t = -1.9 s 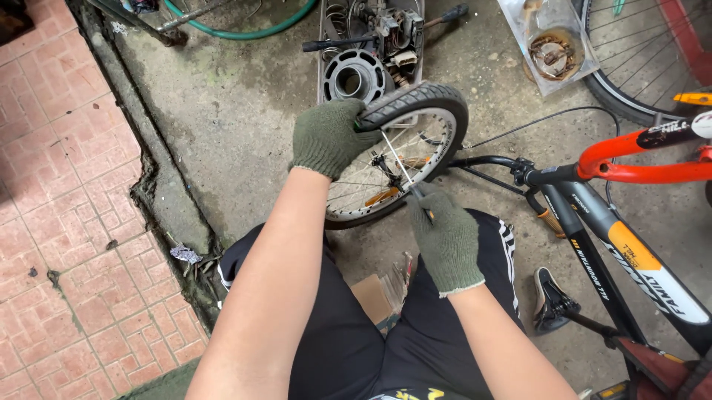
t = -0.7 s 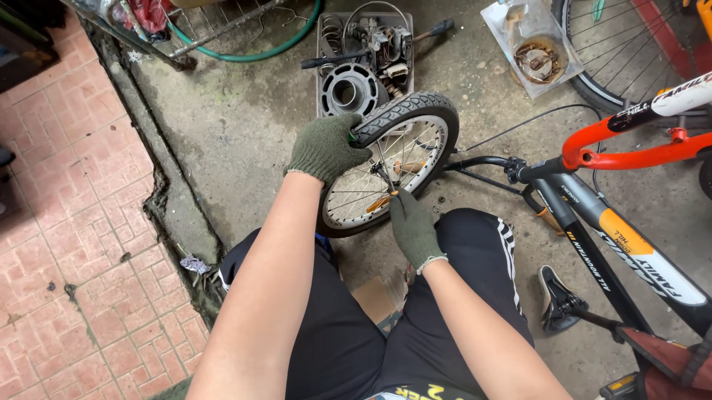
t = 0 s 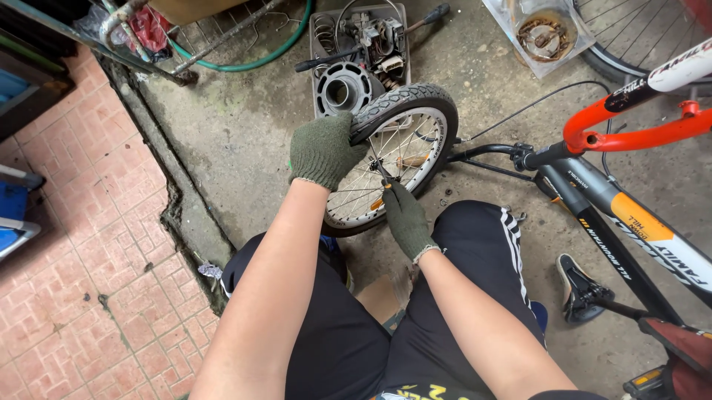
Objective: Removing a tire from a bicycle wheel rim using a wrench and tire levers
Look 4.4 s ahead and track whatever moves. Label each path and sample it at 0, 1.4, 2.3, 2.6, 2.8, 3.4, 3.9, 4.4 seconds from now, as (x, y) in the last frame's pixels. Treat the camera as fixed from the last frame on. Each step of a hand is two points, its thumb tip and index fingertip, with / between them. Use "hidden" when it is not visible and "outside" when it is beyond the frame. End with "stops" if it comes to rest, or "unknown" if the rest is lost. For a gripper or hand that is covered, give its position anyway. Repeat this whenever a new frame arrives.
small bicycle wheel with black tire: (385, 160) (388, 162) (398, 168) (402, 177) (414, 182) (411, 183) (404, 180) (395, 177)
black and orange screwdriver: (386, 182) (392, 179) (404, 184) (419, 197) (434, 204) (435, 205) (401, 199) (383, 212)
left hand: (367, 150)/(346, 129) (363, 152)/(353, 123) (373, 152)/(357, 139) (382, 157)/(375, 141) (400, 158)/(388, 144) (394, 169)/(383, 147) (388, 180)/(368, 141) (382, 197)/(354, 147)
right hand: (387, 189)/(386, 182) (389, 189)/(393, 180) (402, 202)/(412, 209) (427, 215)/(427, 214) (440, 217)/(446, 220) (441, 217)/(445, 203) (398, 213)/(399, 203) (372, 223)/(374, 214)

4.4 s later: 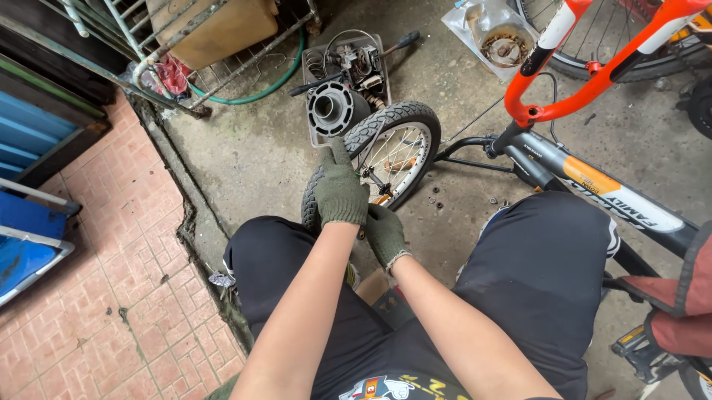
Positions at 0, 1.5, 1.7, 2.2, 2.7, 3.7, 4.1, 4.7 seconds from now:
black and orange screwdriver: (368, 202) hidden hidden (375, 187) (374, 188) (373, 193) (388, 188) (372, 196)
green and yellow screwdriver: hidden (367, 156) (378, 162) (395, 219) (373, 255) (384, 227) (402, 225) (389, 231)
left hand: (364, 186)/(335, 142) (363, 172)/(341, 139) (365, 174)/(341, 137) (360, 174)/(329, 141) (363, 166)/(330, 136) (358, 168)/(335, 144) (355, 164)/(369, 127) (361, 167)/(358, 150)
right hand: (358, 211)/(361, 206) (359, 158)/(364, 162) (381, 149)/(382, 151) (388, 183)/(394, 182) (355, 228)/(363, 231) (379, 199)/(384, 201) (396, 198)/(401, 196) (376, 207)/(382, 199)

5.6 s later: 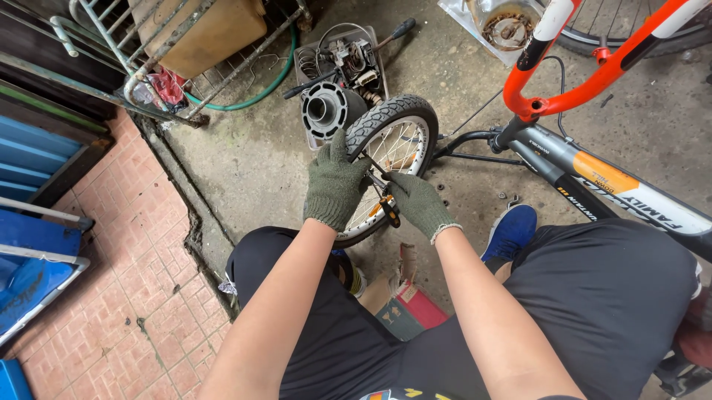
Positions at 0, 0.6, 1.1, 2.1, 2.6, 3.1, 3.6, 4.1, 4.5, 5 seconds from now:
black and orange screwdriver: (384, 201) (383, 207) (373, 197) (375, 196) (369, 181) (372, 173) (369, 178) (373, 181) (375, 185) (374, 177)
green and yellow screwdriver: (389, 178) (378, 164) (375, 167) (369, 167) (373, 178) (404, 174) (378, 177) (378, 167) (373, 163) (369, 165)
left hand: (368, 179)/(362, 164) (365, 180)/(361, 166) (358, 174)/(356, 163) (360, 172)/(359, 159) (363, 165)/(353, 155) (346, 160)/(341, 121) (359, 159)/(337, 120) (359, 161)/(338, 122) stops
right hand: (394, 185)/(385, 177) (385, 174)/(377, 163) (378, 175)/(373, 166) (373, 178)/(369, 167) (363, 192)/(366, 173) (375, 178)/(375, 168) (365, 189)/(366, 180) (379, 169)/(377, 163) (375, 168)/(370, 162) (375, 175)/(371, 160)

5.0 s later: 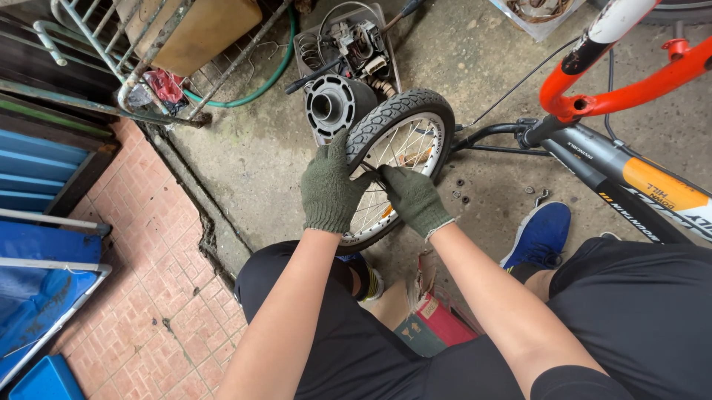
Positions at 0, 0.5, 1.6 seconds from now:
black and orange screwdriver: (385, 191) (389, 207) (392, 220)
green and yellow screwdriver: (379, 172) (378, 176) (374, 186)
left hand: (373, 175)/(345, 133) (375, 176)/(344, 131) (347, 177)/(349, 130)
right hand: (386, 183)/(382, 167) (379, 179)/(371, 173) (365, 191)/(362, 189)

